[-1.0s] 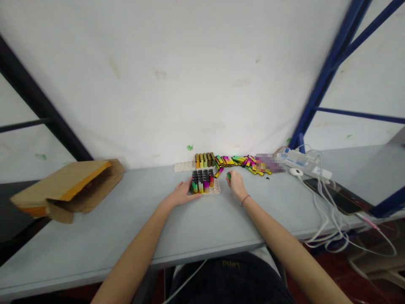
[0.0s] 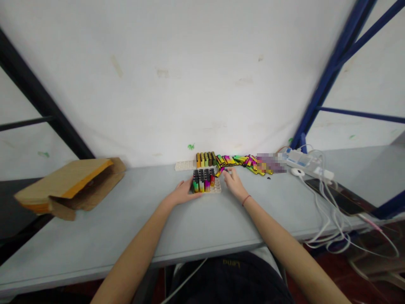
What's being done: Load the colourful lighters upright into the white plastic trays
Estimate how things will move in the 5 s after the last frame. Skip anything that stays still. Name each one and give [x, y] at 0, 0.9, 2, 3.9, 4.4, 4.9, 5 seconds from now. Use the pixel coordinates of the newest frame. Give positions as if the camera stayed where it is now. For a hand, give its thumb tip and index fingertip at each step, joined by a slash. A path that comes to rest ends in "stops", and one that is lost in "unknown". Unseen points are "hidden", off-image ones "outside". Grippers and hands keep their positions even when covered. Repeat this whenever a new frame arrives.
magenta and yellow lighter: [220, 172] hidden [228, 175] [234, 176] [235, 176] [228, 178] [225, 173]

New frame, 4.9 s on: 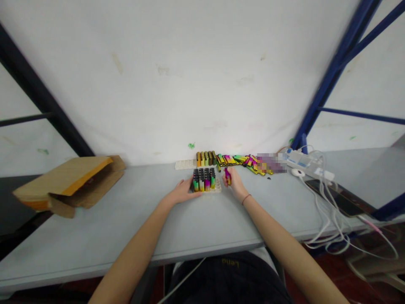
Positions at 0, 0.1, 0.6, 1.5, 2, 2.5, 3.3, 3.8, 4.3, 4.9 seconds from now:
magenta and yellow lighter: [228, 177] [225, 172] [216, 181] [213, 184] stops
green and yellow lighter: hidden hidden hidden hidden [222, 166] [230, 175] [227, 177] [234, 176] [231, 177] [229, 179]
right hand: [227, 166]/[226, 173] [223, 169]/[224, 171] [216, 179]/[217, 174] [225, 170]/[223, 176] [220, 170]/[222, 169] [230, 179]/[232, 174] [225, 169]/[223, 173] [234, 165]/[234, 178] [233, 168]/[232, 181] [230, 170]/[229, 183]

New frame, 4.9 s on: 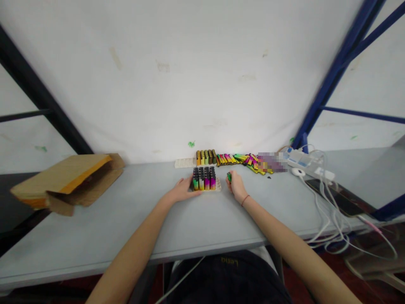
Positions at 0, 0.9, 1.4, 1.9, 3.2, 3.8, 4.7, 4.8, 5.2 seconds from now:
green and yellow lighter: [229, 177] [219, 172] stops
green and yellow lighter: hidden hidden hidden [250, 167] [234, 172] [229, 173] [238, 172] stops
right hand: [230, 169]/[229, 182] [218, 175]/[217, 174] [219, 177]/[216, 166] [249, 172]/[253, 165] [231, 174]/[228, 171] [223, 173]/[224, 175] [232, 168]/[238, 177] [230, 167]/[237, 177] [234, 166]/[237, 176]

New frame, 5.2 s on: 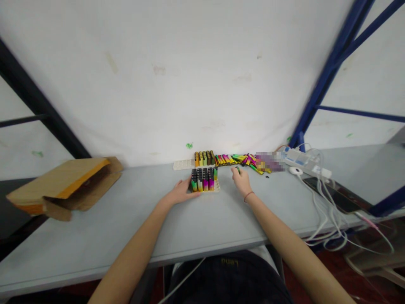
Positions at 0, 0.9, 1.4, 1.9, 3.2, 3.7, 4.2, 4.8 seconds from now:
green and yellow lighter: [239, 171] [231, 170] [217, 176] stops
right hand: [233, 167]/[235, 176] [226, 171]/[227, 171] [220, 178]/[217, 172] [226, 171]/[220, 162] [226, 168]/[228, 172] [237, 162]/[235, 175] unknown

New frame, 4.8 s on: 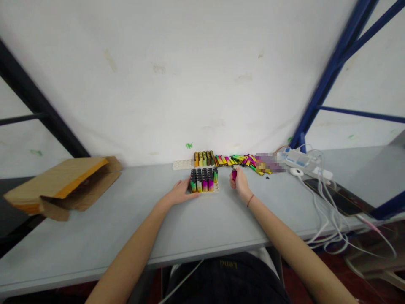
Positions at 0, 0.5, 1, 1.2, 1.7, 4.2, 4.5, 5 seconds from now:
magenta and yellow lighter: [234, 175] [223, 173] [218, 177] stops
silver and yellow lighter: hidden [239, 171] [239, 171] [239, 171] [235, 173] [233, 174] [225, 175] [218, 181]
right hand: [235, 165]/[232, 177] [222, 175]/[220, 173] [219, 179]/[219, 172] [218, 179]/[217, 175] [234, 174]/[232, 169] [236, 167]/[232, 176] [224, 174]/[224, 174] [219, 181]/[217, 176]

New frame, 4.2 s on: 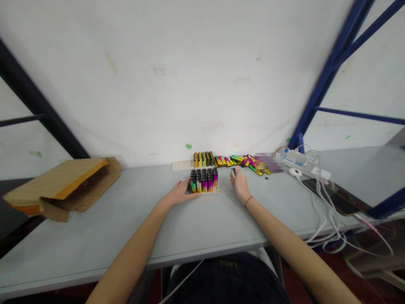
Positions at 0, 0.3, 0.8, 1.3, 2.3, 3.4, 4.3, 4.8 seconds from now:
silver and yellow lighter: [233, 175] [224, 175] [218, 182] stops
right hand: [235, 167]/[232, 176] [223, 174]/[223, 175] [218, 181]/[217, 176] [222, 177]/[220, 174] [225, 177]/[225, 174] [224, 171]/[223, 174] unknown

